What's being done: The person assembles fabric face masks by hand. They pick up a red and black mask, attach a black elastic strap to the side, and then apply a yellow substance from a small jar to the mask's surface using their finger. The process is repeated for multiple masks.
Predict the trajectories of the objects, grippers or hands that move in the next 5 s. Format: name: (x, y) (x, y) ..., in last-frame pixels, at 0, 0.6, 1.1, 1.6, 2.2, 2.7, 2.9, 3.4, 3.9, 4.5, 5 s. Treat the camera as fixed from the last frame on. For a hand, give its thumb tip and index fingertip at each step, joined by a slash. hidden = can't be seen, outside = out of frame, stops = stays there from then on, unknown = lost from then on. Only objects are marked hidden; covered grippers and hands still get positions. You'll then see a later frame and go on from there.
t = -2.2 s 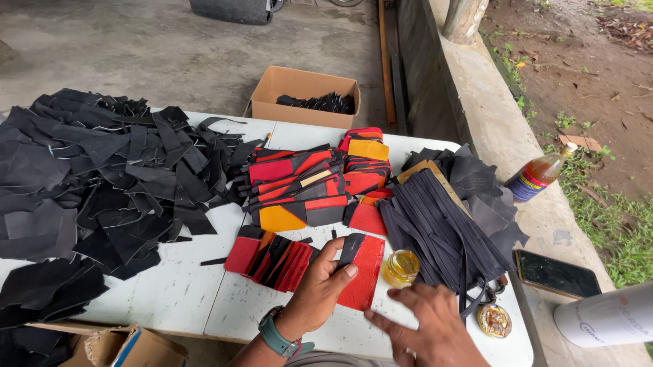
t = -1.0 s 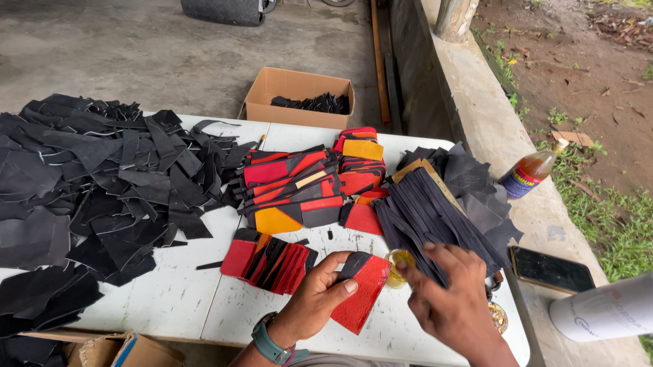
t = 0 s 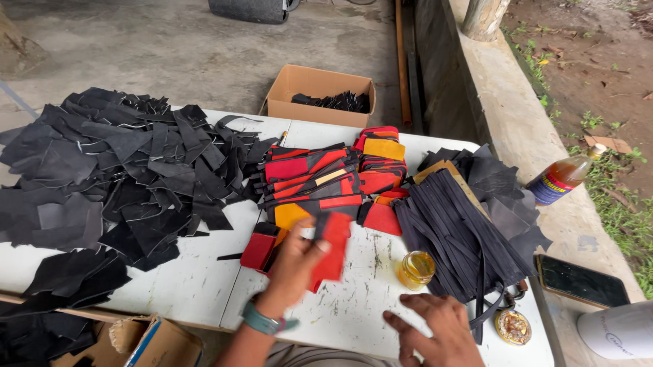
red and black fabric piece: (330, 248) (256, 248) (260, 253) stops
small glass jar of yellow glue: (415, 270) (415, 270) (415, 270) (420, 294) (418, 345) (412, 317) (417, 329) (407, 307) (411, 307) (561, 345) (573, 336)
gold jar lid: (512, 326) (512, 326) (512, 326) (569, 336) (436, 345) (431, 302) (434, 323) (423, 296) (422, 298) (579, 346) (584, 332)
left hand: (325, 245)/(320, 222) (255, 246)/(245, 228) (404, 304)/(390, 247) (429, 324)/(414, 288) (405, 356)/(411, 337) (415, 323)/(416, 308) (410, 340)/(424, 324) (405, 325)/(406, 296) (399, 335)/(411, 305) (426, 326)/(420, 300) (401, 292)/(397, 266)
right hand: (406, 341)/(392, 326) (448, 325)/(453, 295) (510, 343)/(561, 293) (549, 346)/(588, 311) (450, 357)/(438, 323) (429, 315)/(430, 299) (420, 342)/(424, 324) (428, 312)/(441, 274) (412, 334)/(430, 275) (534, 345)/(601, 315) (560, 325)/outside

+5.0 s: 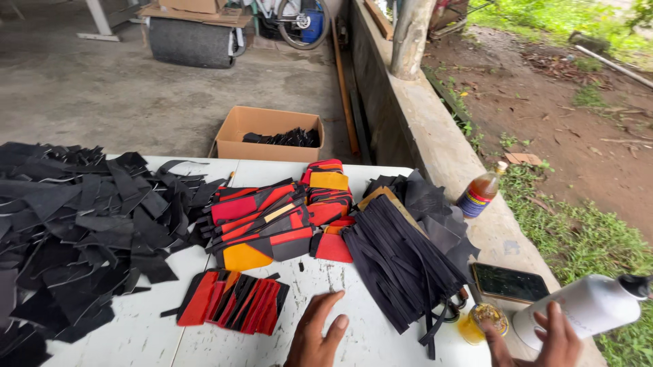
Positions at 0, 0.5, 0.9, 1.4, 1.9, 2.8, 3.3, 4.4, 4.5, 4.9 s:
left hand: (346, 314)/(342, 288) (356, 330)/(394, 322) (329, 249)/(325, 217) (344, 279)/(387, 267) (312, 261)/(339, 233) (324, 283)/(329, 241) (311, 268)/(370, 252) (301, 253)/(364, 244) (295, 254)/(356, 239) (254, 258)/(279, 218)
right hand: (488, 319)/(553, 300) (374, 322)/(378, 302) (334, 330)/(326, 304) (317, 353)/(317, 346) (335, 341)/(333, 279) (350, 292)/(334, 249) (327, 342)/(329, 337) (329, 316)/(330, 312) (329, 306)/(329, 306) (298, 353)/(311, 295)

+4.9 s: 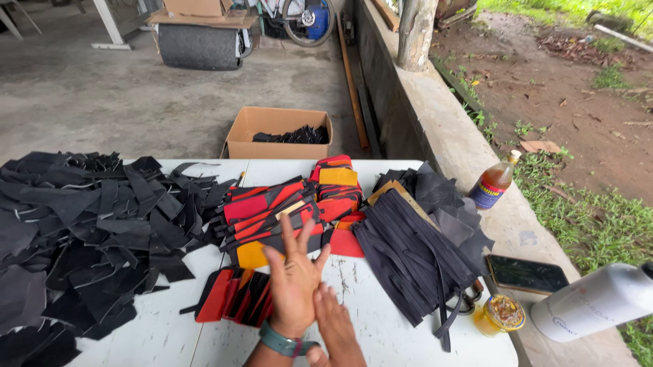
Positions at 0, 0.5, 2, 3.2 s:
left hand: (260, 253)/(284, 213) (292, 249)/(317, 220) (364, 298)/(368, 284) (368, 288)/(396, 295)
right hand: (306, 345)/(319, 288) (320, 335)/(335, 275) (396, 273)/(414, 233) (401, 271)/(401, 263)

